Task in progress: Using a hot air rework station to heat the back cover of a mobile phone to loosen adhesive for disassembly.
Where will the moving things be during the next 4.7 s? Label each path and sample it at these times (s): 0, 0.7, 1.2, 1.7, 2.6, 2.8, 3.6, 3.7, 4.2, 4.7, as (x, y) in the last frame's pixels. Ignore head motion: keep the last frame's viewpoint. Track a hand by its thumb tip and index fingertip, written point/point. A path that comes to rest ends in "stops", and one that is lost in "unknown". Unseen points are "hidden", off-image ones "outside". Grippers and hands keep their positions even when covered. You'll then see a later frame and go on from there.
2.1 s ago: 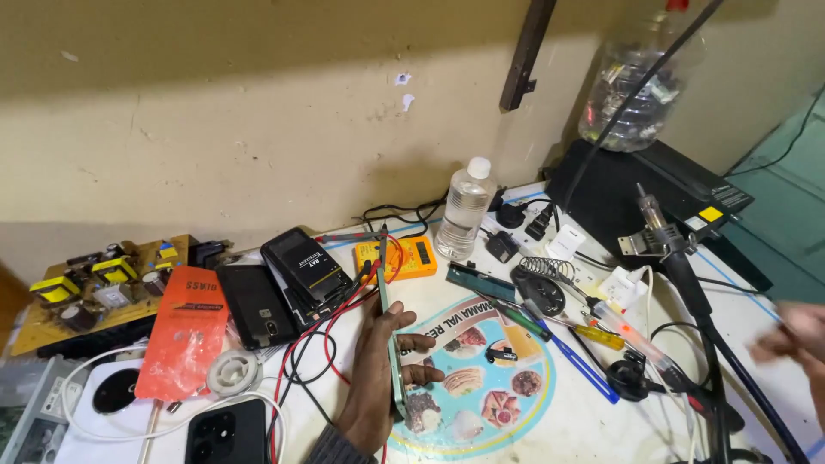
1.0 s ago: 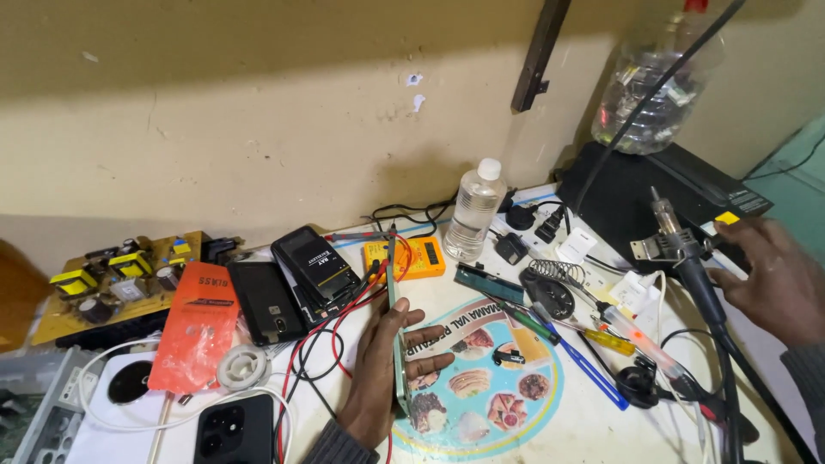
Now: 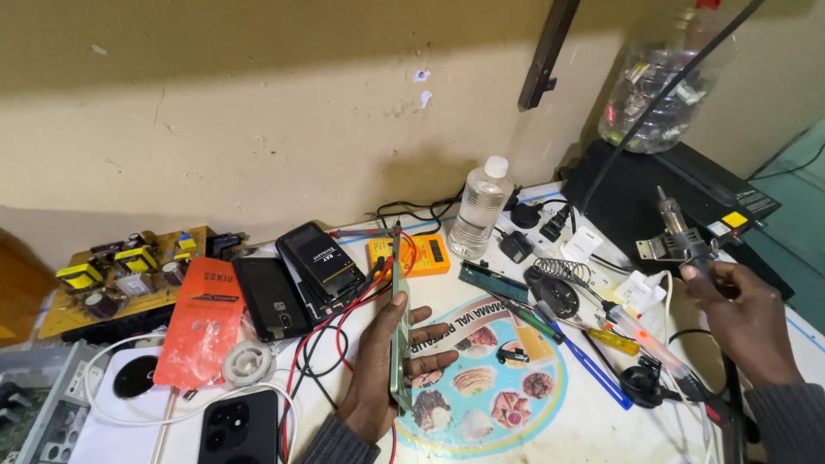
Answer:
green smartphone: (400, 338) (400, 341) (399, 339) (398, 339) (369, 338) stops
black hot air gun: (690, 250) (687, 255) (695, 244) (794, 218) (503, 352) (502, 367) (495, 344) (493, 357) (496, 296) (491, 355)
left hand: (396, 295)/(414, 291) (404, 297)/(423, 305) (407, 298)/(423, 305) (398, 298)/(419, 299) (363, 299)/(396, 304) (368, 299)/(394, 298) (357, 297)/(404, 312) (354, 296)/(407, 314) (362, 298)/(401, 298) (356, 299)/(408, 313)
right hand: (687, 272)/(702, 271) (744, 284)/(691, 282) (737, 267)/(723, 270) outside (542, 331)/(524, 329) (540, 344)/(521, 343) (534, 330)/(512, 324) (533, 340)/(510, 335) (529, 306)/(514, 289) (531, 341)/(507, 334)

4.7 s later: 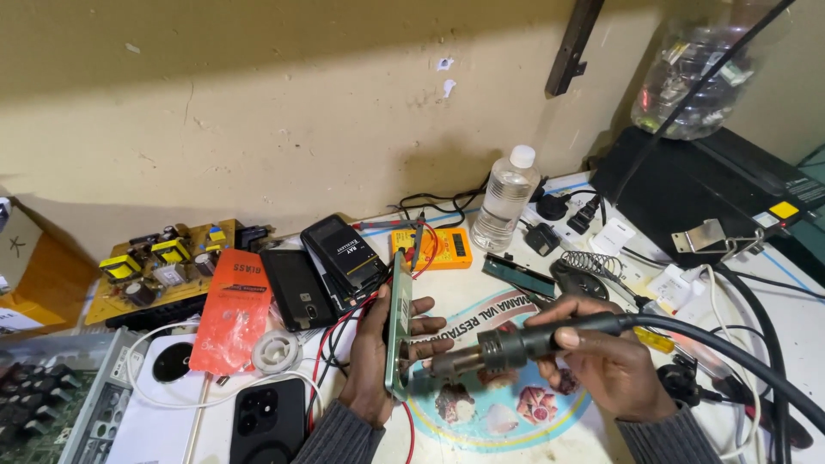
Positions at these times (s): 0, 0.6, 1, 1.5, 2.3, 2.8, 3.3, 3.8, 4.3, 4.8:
black hot air gun: (518, 345) (521, 285) (518, 299) (513, 348) (516, 310) (513, 340) (515, 276) (517, 335) (514, 354) (514, 363)
right hand: (561, 332)/(535, 324) (556, 298)/(535, 276) (553, 306)/(531, 286) (558, 341)/(533, 329) (555, 314)/(531, 294) (558, 335)/(529, 323) (544, 292)/(527, 265) (559, 331)/(533, 316) (555, 347)/(525, 332) (552, 354)/(523, 341)

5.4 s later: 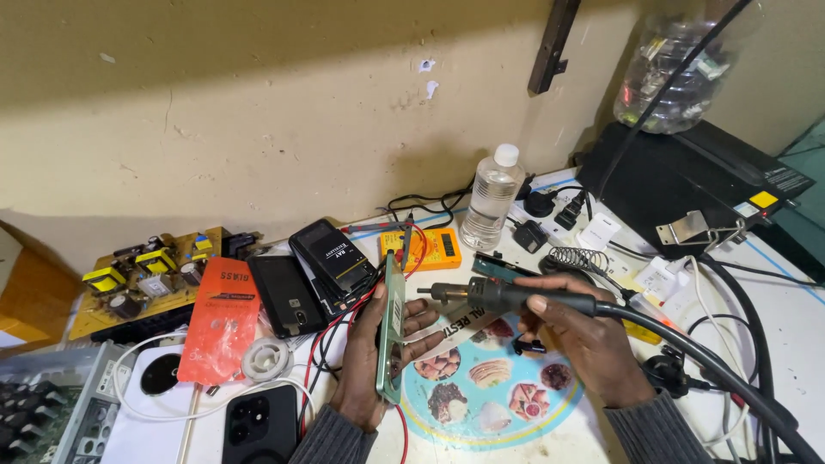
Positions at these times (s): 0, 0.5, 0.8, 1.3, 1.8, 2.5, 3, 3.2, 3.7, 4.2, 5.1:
black hot air gun: (507, 298) (505, 331) (501, 316) (497, 279) (499, 329) (499, 297) (505, 305) (510, 280) (503, 339) (506, 336) (510, 282)
left hand: (378, 288)/(423, 296) (369, 289)/(423, 301) (370, 290)/(421, 297) (372, 289)/(415, 290) (369, 289)/(423, 300) (377, 296)/(410, 286) (386, 300)/(407, 286) (385, 298)/(416, 292) (383, 299)/(404, 288) (381, 300)/(404, 287) (384, 298)/(410, 288)
right hand: (533, 303)/(515, 288) (542, 326)/(519, 313) (541, 320)/(514, 303) (527, 295)/(511, 267) (540, 326)/(513, 311) (534, 305)/(513, 284) (541, 309)/(519, 292) (540, 294)/(523, 271) (547, 331)/(521, 318) (550, 328)/(522, 315) (540, 296)/(522, 274)

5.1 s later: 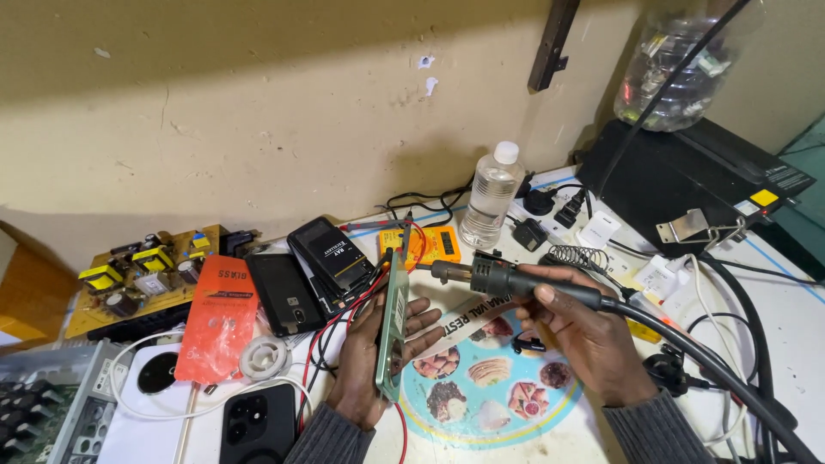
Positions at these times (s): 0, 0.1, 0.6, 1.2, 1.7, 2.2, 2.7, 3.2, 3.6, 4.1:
black hot air gun: (511, 281) (508, 286) (506, 340) (507, 277) (505, 336) (507, 281) (506, 274) (504, 289) (505, 285) (502, 340)
right hand: (540, 296)/(522, 273) (541, 299)/(521, 275) (548, 331)/(527, 319) (539, 296)/(521, 269) (546, 332)/(519, 317) (540, 296)/(520, 273) (539, 289)/(521, 264) (530, 297)/(515, 277) (539, 298)/(519, 277) (543, 331)/(518, 320)

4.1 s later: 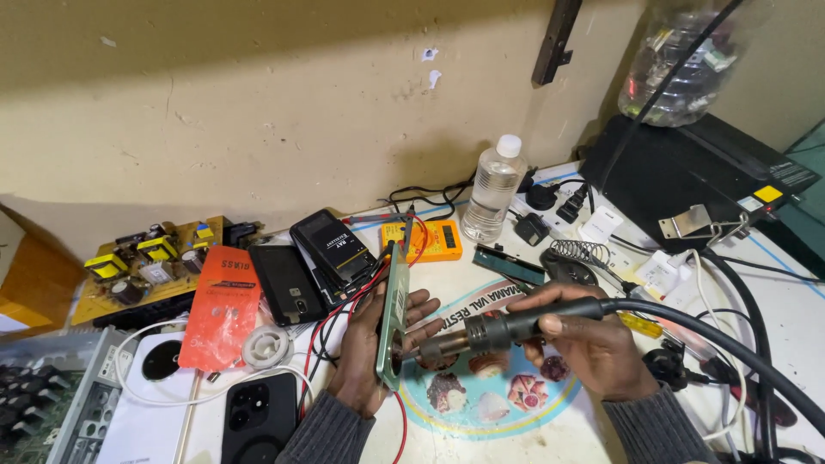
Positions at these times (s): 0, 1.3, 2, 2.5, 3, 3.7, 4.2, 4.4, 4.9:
black hot air gun: (503, 330) (505, 275) (499, 319) (501, 293) (502, 282) (504, 273) (505, 268) (503, 277) (506, 305)
right hand: (544, 321)/(519, 310) (537, 289)/(518, 267) (540, 318)/(511, 301) (539, 303)/(515, 284) (538, 296)/(517, 273) (538, 290)/(519, 266) (535, 284)/(518, 259) (531, 288)/(515, 265) (544, 313)/(524, 294)

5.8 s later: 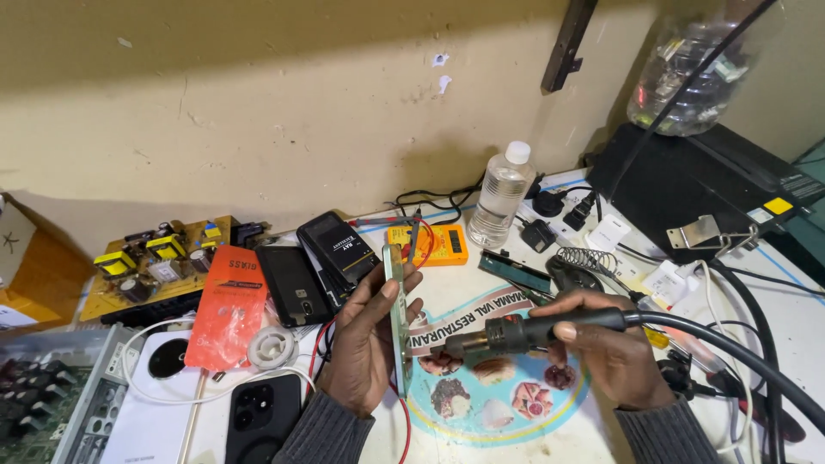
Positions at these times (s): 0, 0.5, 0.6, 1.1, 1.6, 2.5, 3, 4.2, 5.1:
green smartphone: (398, 320) (408, 328) (411, 331) (398, 335) (395, 343) (391, 339) (402, 348) (440, 323) (466, 330)
black hot air gun: (523, 333) (533, 343) (533, 325) (530, 323) (542, 311) (524, 324) (539, 313) stops
left hand: (392, 286)/(397, 259) (403, 288)/(415, 272) (409, 288)/(418, 274) (393, 282)/(414, 270) (404, 292)/(402, 271) (381, 278)/(414, 277) (411, 310)/(421, 289) (416, 372)/(409, 287) (420, 377)/(397, 366)
right hand: (562, 331)/(539, 316) (576, 326)/(555, 324) (577, 319)/(553, 313) (575, 320)/(547, 309) (588, 312)/(562, 300) (570, 325)/(540, 312) (584, 313)/(558, 300) (571, 306)/(556, 295) (561, 312)/(555, 296)

